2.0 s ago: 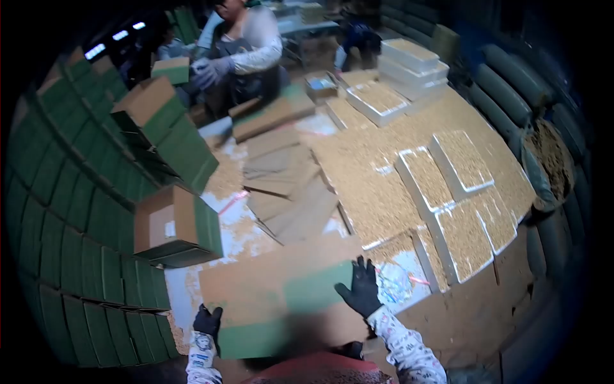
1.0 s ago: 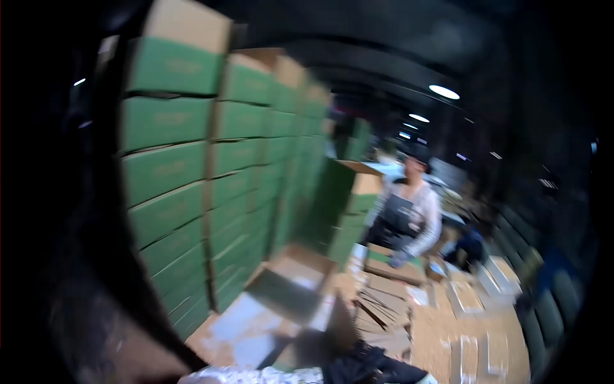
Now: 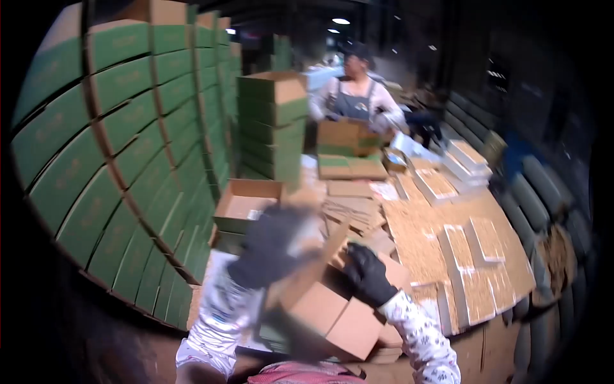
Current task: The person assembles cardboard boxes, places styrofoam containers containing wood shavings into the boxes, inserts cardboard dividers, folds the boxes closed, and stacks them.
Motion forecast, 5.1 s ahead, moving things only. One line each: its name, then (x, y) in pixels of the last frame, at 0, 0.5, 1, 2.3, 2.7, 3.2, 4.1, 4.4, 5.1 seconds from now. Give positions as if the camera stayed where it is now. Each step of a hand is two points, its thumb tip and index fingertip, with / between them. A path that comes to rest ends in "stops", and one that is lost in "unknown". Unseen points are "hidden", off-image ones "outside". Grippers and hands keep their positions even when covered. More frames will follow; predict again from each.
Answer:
green and brown cardboard box: (321, 305) (317, 272) (347, 279) (365, 296) (356, 322) (370, 288) stops
styrofoam container of wood shavings: (418, 254) (418, 254) (418, 254) (403, 232) (381, 279) (370, 305) (329, 307) (329, 307) hidden
cardboard divider sheet: hidden hidden hidden hidden hidden hidden (282, 243) (249, 180) (335, 301)
small printed packet: hidden hidden hidden hidden hidden hidden (419, 309) (410, 311) (392, 284)
left hand: (325, 263)/(318, 236) (295, 283)/(300, 271) (306, 260)/(315, 252) (326, 260)/(332, 247) (336, 257)/(337, 242) (322, 249)/(320, 236) (294, 232)/(293, 230) (278, 222)/(267, 209) (329, 314)/(337, 306)
right hand: (348, 266)/(348, 249) (346, 301)/(348, 288) (422, 264)/(426, 253) (439, 269)/(443, 251) (420, 295)/(421, 277) (403, 303)/(409, 296) (419, 312)/(425, 306) (413, 313)/(414, 312) (407, 293)/(402, 286)

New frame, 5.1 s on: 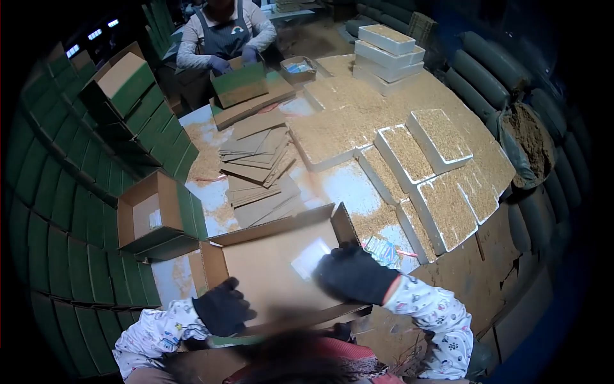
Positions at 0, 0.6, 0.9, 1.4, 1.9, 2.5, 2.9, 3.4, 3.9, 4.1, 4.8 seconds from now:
green and brown cardboard box: (278, 274) (276, 276) (222, 214) (140, 209) (136, 202) stops
green and brown cardboard box: hidden (210, 298) (210, 298) (210, 298) (210, 298) (158, 292) (157, 320) (204, 335) (256, 344) (245, 301) (259, 278)
cardboard divider sheet: (273, 274) (129, 205) stops
small printed packet: (312, 259) (143, 204) stops
left hand: (243, 328)/(249, 314) (243, 318)/(228, 294) (167, 270)/(177, 262) (126, 248)/(135, 240) (181, 293)/(167, 276) (171, 280)/(156, 272) (177, 294)/(155, 279) (189, 299)/(166, 277) (227, 330)/(200, 298) (254, 337)/(232, 307) (196, 291)/(194, 271)
right hand: (332, 276)/(323, 267) (327, 254)/(333, 240) (278, 211)/(272, 215) (171, 186)/(182, 180) (268, 211)/(264, 207) (151, 332)/(149, 326) (156, 350)/(156, 345) (162, 347)/(164, 341) (210, 293)/(194, 273) (257, 259)/(246, 244) (313, 330)/(302, 312)

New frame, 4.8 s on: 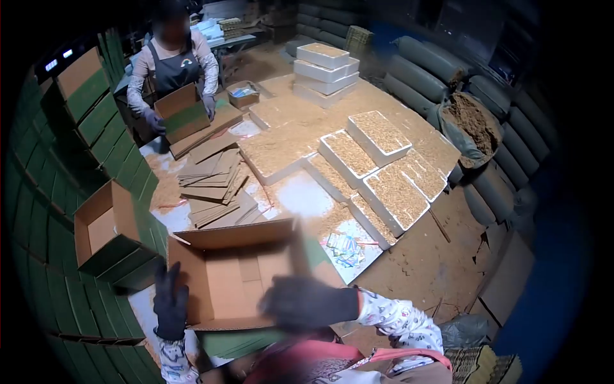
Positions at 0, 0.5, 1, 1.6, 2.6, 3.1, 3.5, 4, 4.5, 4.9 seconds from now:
green and brown cardboard box: (235, 276) (242, 274) (246, 265) (256, 318) (246, 277) (246, 277) (246, 277) (251, 273) (193, 224) (109, 207)
styrofoam container of wood shavings: (395, 200) (395, 198) (312, 180) (241, 269) (255, 267) (255, 267) hidden hidden hidden hidden
cardboard divider sheet: hidden hidden hidden hidden (200, 205) (150, 247) (241, 281) (80, 223) stops
small printed packet: hidden hidden hidden hidden (348, 235) (333, 247) (260, 273) (84, 225) stops
left hand: (179, 296)/(175, 277) (189, 276)/(189, 263) (188, 266)/(185, 247) (194, 281)/(181, 255) (200, 203)/(203, 204) (158, 253)/(157, 248) (232, 330)/(236, 325) (245, 311)/(237, 273) (130, 290)/(127, 273) (100, 275)/(99, 271)
right hand: (294, 305)/(280, 289) (405, 218)/(406, 219) (372, 216)/(367, 190) (298, 287)/(295, 245) (351, 238)/(353, 234) (337, 246)/(338, 243) (280, 263)/(277, 261) (283, 279)/(265, 248) (248, 209)/(241, 216) (136, 185)/(138, 188)

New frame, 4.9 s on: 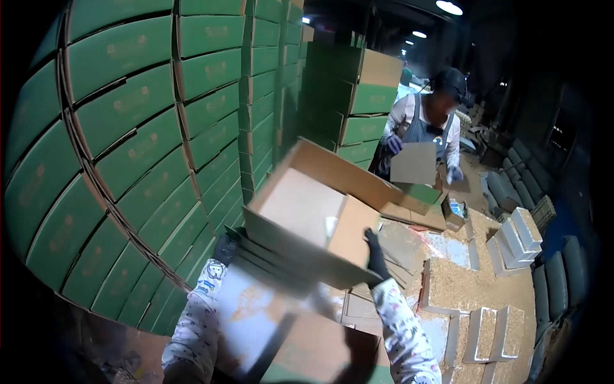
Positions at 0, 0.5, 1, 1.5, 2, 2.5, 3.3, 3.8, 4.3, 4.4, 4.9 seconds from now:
green and brown cardboard box: (317, 216) (288, 201) stops
green and brown cardboard box: (321, 353) (321, 353) outside outside outside (339, 357) (378, 354) (387, 351) (384, 356) (384, 355) (356, 377)
styrofoam container of wood shavings: (446, 286) (446, 286) (446, 286) (446, 286) (446, 286) (446, 286) (443, 286) (441, 289) (442, 282) (454, 286) (410, 342)
left hand: (236, 236)/(236, 229) (266, 321)/(262, 308) (328, 374)/(323, 352) outside (339, 383)/(355, 360) (301, 336)/(309, 311) (332, 346)/(341, 335) (354, 345)/(366, 334) (348, 342)/(359, 331) (353, 341)/(362, 324) (353, 312)/(363, 308)
right hand: (365, 234)/(357, 231) (409, 336)/(420, 332) outside (451, 357)/(458, 335) (379, 368)/(382, 357) outside/(381, 379) (425, 305)/(425, 305) (426, 313)/(434, 310) (445, 302)/(449, 301) (451, 316)/(459, 309) outside/(459, 359)

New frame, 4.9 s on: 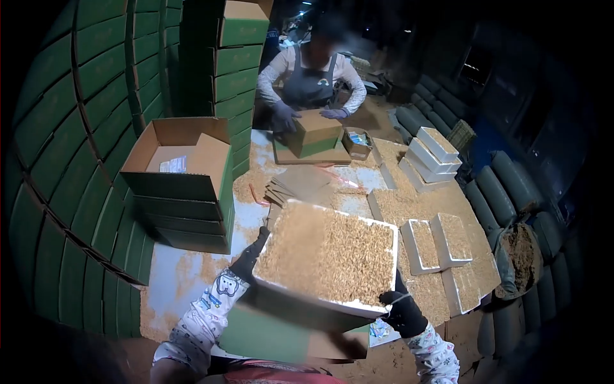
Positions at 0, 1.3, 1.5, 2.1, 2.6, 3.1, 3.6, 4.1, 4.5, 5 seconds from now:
green and brown cardboard box: (302, 312) (308, 296) (308, 296) (308, 296) (308, 296) (311, 296) (297, 258) (209, 145) (175, 132) (175, 132)
styrofoam container of wood shavings: (328, 257) (312, 293) (312, 293) (312, 293) hidden hidden hidden hidden hidden hidden
cardboard divider sheet: hidden (282, 228) (279, 226) (282, 187) (307, 293) (162, 127) stops
small printed packet: hidden hidden (413, 273) (401, 282) (349, 283) (273, 221) (180, 129) stops
left hand: (264, 244)/(275, 240) (276, 224)/(263, 216) (272, 223)/(257, 215) (263, 228)/(264, 221) (270, 334)/(269, 328) (298, 319)/(312, 293) (228, 270)/(233, 250) (143, 190)/(144, 187) (151, 196)/(139, 188) (400, 333)/(408, 309)
right hand: (384, 300)/(386, 262) (408, 310)/(410, 304) (390, 315)/(396, 312) (379, 308)/(383, 307) (344, 303)/(343, 296) (340, 316)/(335, 287) (340, 266)/(325, 264) (254, 142)/(250, 141) (233, 162)/(234, 150) (358, 292)/(356, 281)

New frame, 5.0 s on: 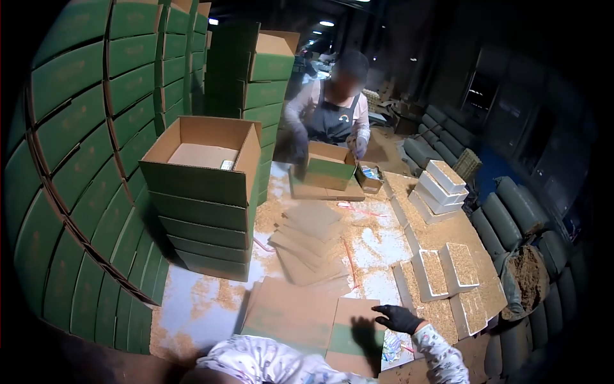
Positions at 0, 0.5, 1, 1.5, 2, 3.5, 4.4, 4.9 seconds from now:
green and brown cardboard box: (312, 324) (313, 329) (294, 322) (318, 328) (303, 335) (344, 300) (322, 357) (344, 319)
styrofoam container of wood shavings: (460, 266) (460, 266) (460, 266) (460, 266) (460, 266) (457, 269) (353, 313) (339, 325)
left hand: (417, 349)/(423, 328) (266, 325)/(255, 314) (315, 331)/(308, 318) (280, 383)/(278, 348) (277, 327)/(272, 289) (309, 298)/(308, 291) (309, 305)/(308, 284) (283, 270)/(283, 261)
right hand: (375, 317)/(372, 307) (374, 330)/(384, 323) (345, 354)/(336, 341) (376, 293)/(371, 273) (300, 303)/(300, 285) (462, 284)/(458, 285) (396, 338)/(398, 310) (376, 338)/(387, 322)

